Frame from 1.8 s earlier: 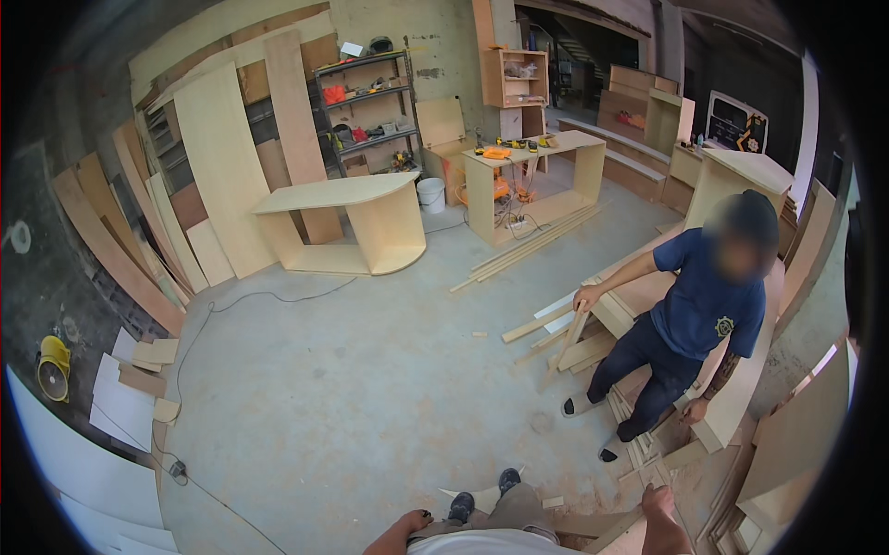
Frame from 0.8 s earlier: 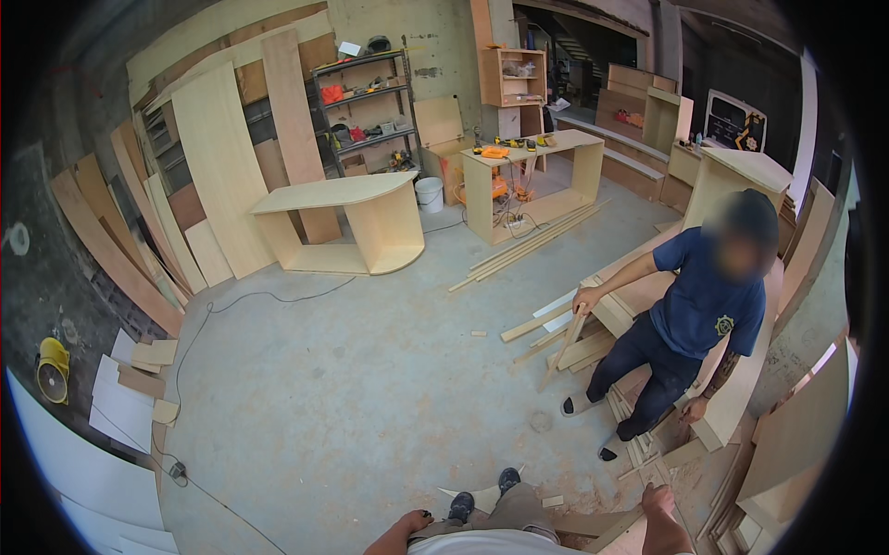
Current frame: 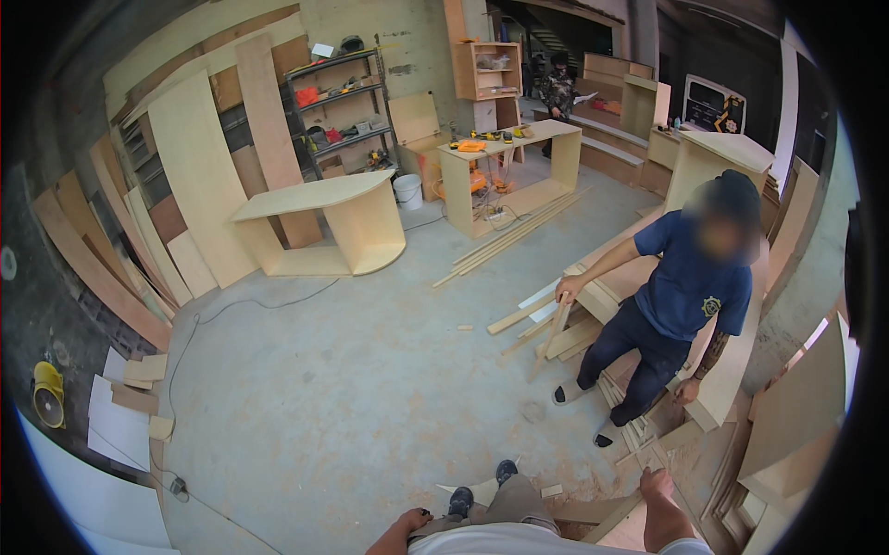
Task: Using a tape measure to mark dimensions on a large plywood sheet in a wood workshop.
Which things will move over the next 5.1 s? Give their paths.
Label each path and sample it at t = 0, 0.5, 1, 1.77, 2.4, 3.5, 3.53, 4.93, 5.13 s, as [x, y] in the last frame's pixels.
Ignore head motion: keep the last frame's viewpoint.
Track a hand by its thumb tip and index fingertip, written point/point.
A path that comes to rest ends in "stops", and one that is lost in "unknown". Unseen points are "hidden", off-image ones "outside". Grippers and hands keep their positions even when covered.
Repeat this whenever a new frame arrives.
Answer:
left hand: [437, 517]/[426, 515] [437, 516]/[430, 516] [429, 512]/[427, 512] [419, 545]/[415, 541] [428, 551]/[417, 545] [428, 552]/[418, 547] [428, 552]/[418, 547] [398, 510]/[399, 509] [387, 505]/[384, 503]
right hand: [649, 469]/[656, 476] [648, 469]/[657, 478] [632, 469]/[643, 456] [639, 501]/[646, 508] [644, 509]/[650, 515] [644, 508]/[654, 513] [644, 507]/[654, 512] [634, 477]/[641, 491] [627, 474]/[634, 490]

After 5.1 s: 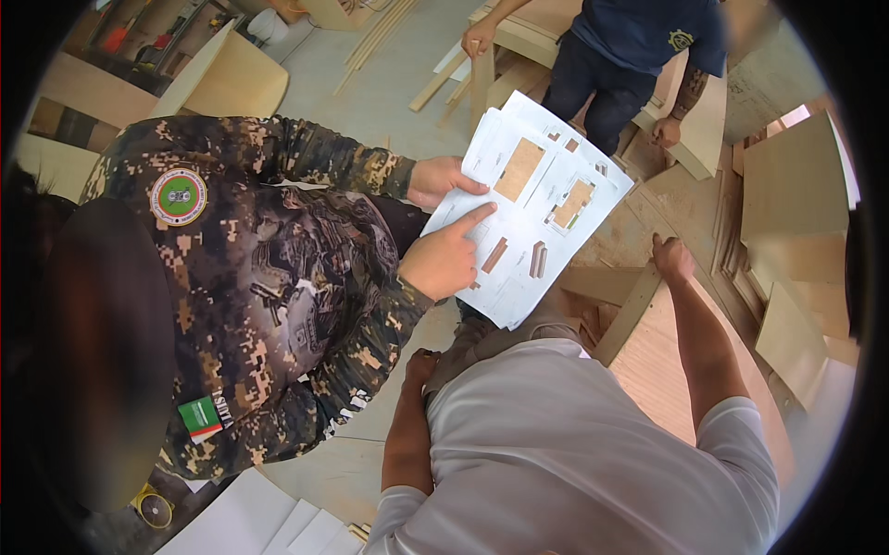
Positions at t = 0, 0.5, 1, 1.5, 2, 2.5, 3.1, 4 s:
stack of printed furniture drawings: [529, 208] [529, 208] [529, 208] [529, 208] [529, 208] [529, 208] [577, 212] [465, 281]
yellow and black tape measure: hidden hidden hidden hidden [432, 374] [416, 378] [435, 352] [433, 362]
left hand: [441, 357]/[436, 354] [436, 370]/[428, 372] [438, 378]/[430, 379] [439, 375]/[432, 379] [441, 369]/[431, 370] [425, 369]/[421, 371] [425, 327]/[432, 330] [441, 310]/[450, 283]
right hand: [657, 236]/[666, 249] [657, 249]/[666, 264] [659, 251]/[670, 264] [659, 250]/[670, 264] [591, 265]/[589, 245] [549, 241]/[547, 230] [626, 221]/[621, 233] [540, 228]/[531, 227]

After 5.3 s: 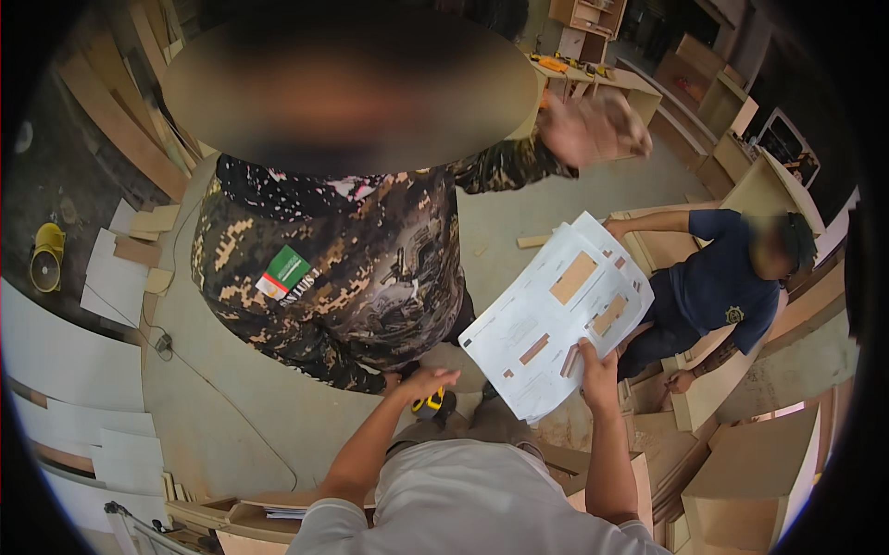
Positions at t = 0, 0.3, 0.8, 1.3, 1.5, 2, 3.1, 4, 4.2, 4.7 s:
stack of printed furniture drawings: [560, 316] [560, 301] [560, 290] [569, 263] stops
yellow and black tape measure: [432, 402] [411, 417] [418, 420] hidden hidden hidden hidden hidden hidden hidden
left hand: [458, 373]/[451, 386] [432, 397]/[426, 409] [442, 419]/[431, 418] [420, 421]/[408, 415] [397, 434]/[388, 432] [393, 450]/[389, 447] [391, 445]/[389, 440] [392, 445]/[390, 443] [392, 446]/[390, 443] [549, 345]/[560, 333]
right hand: [586, 341]/[580, 337] [583, 329]/[577, 323] [574, 323]/[567, 319] [640, 426]/[651, 428] [639, 436]/[642, 448] [636, 441]/[635, 456] stops

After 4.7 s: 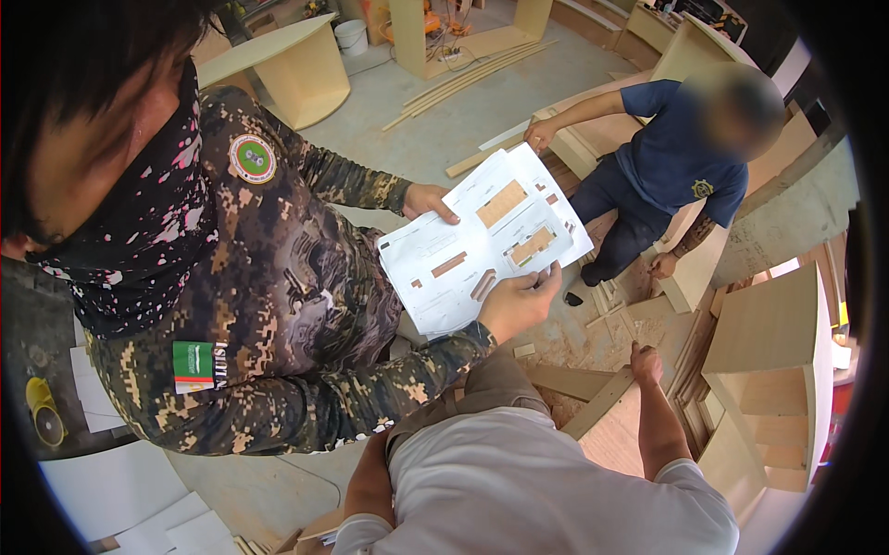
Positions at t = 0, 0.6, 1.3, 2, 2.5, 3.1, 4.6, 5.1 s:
left hand: [512, 280]/[519, 263] [525, 276]/[545, 265] [415, 376]/[412, 376] [400, 419]/[400, 417] stops
right hand: [634, 341]/[639, 352] [634, 341]/[639, 351] [632, 340]/[639, 350] [632, 344]/[638, 353] [632, 342]/[638, 352] [632, 341]/[638, 350] [562, 305]/[566, 296] [511, 303]/[513, 270]

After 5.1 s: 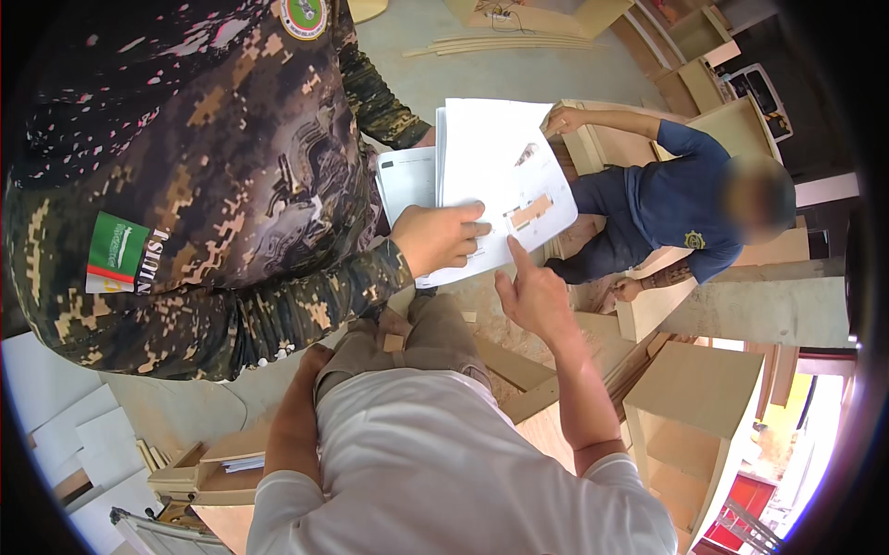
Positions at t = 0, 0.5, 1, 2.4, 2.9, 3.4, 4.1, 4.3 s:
left hand: [332, 353]/[331, 351] [383, 297]/[380, 298] [351, 333]/[348, 332] [336, 355]/[333, 353] [334, 359]/[329, 353] [340, 345]/[330, 342] [342, 349]/[331, 343] [339, 353]/[326, 342]
right hand: [504, 277]/[516, 245] [494, 281]/[506, 247] [485, 276]/[496, 239] [505, 285]/[509, 253] outside [703, 548]/[693, 530] unknown

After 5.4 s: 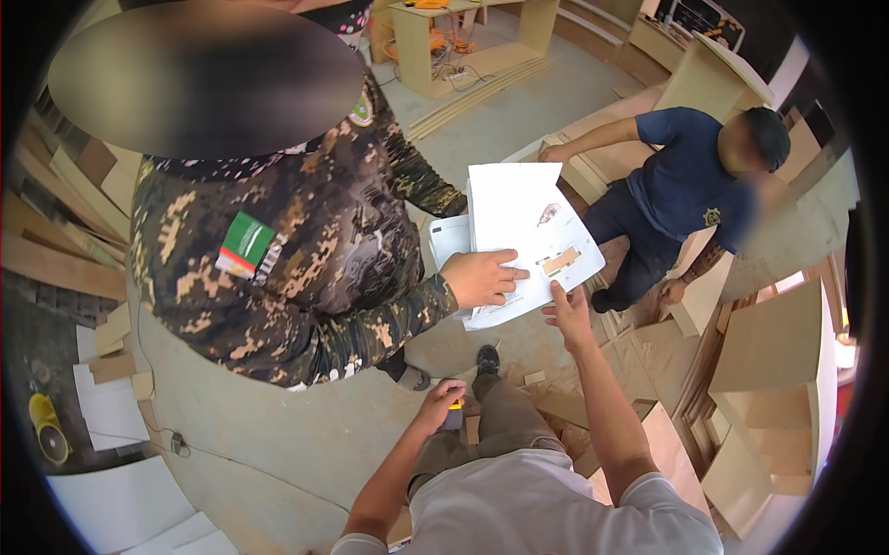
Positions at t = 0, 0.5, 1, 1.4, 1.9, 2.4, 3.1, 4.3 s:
yellow and black tape measure: [454, 408] [517, 444] [569, 475] [572, 479] [566, 483] [564, 470] [337, 477] hidden
left hand: [461, 390]/[466, 386] [552, 442]/[557, 447] [614, 502]/[614, 515] [615, 513]/[618, 527] [608, 519]/[617, 531] [605, 481]/[600, 473] [347, 459]/[345, 467] [408, 440]/[413, 436]
right hand: [556, 283]/[558, 286] [568, 280]/[563, 284] [577, 272]/[569, 277] [573, 275]/[566, 280] [598, 314]/[590, 326] [641, 375]/[648, 389] [653, 363]/[651, 380] [632, 373]/[636, 383]

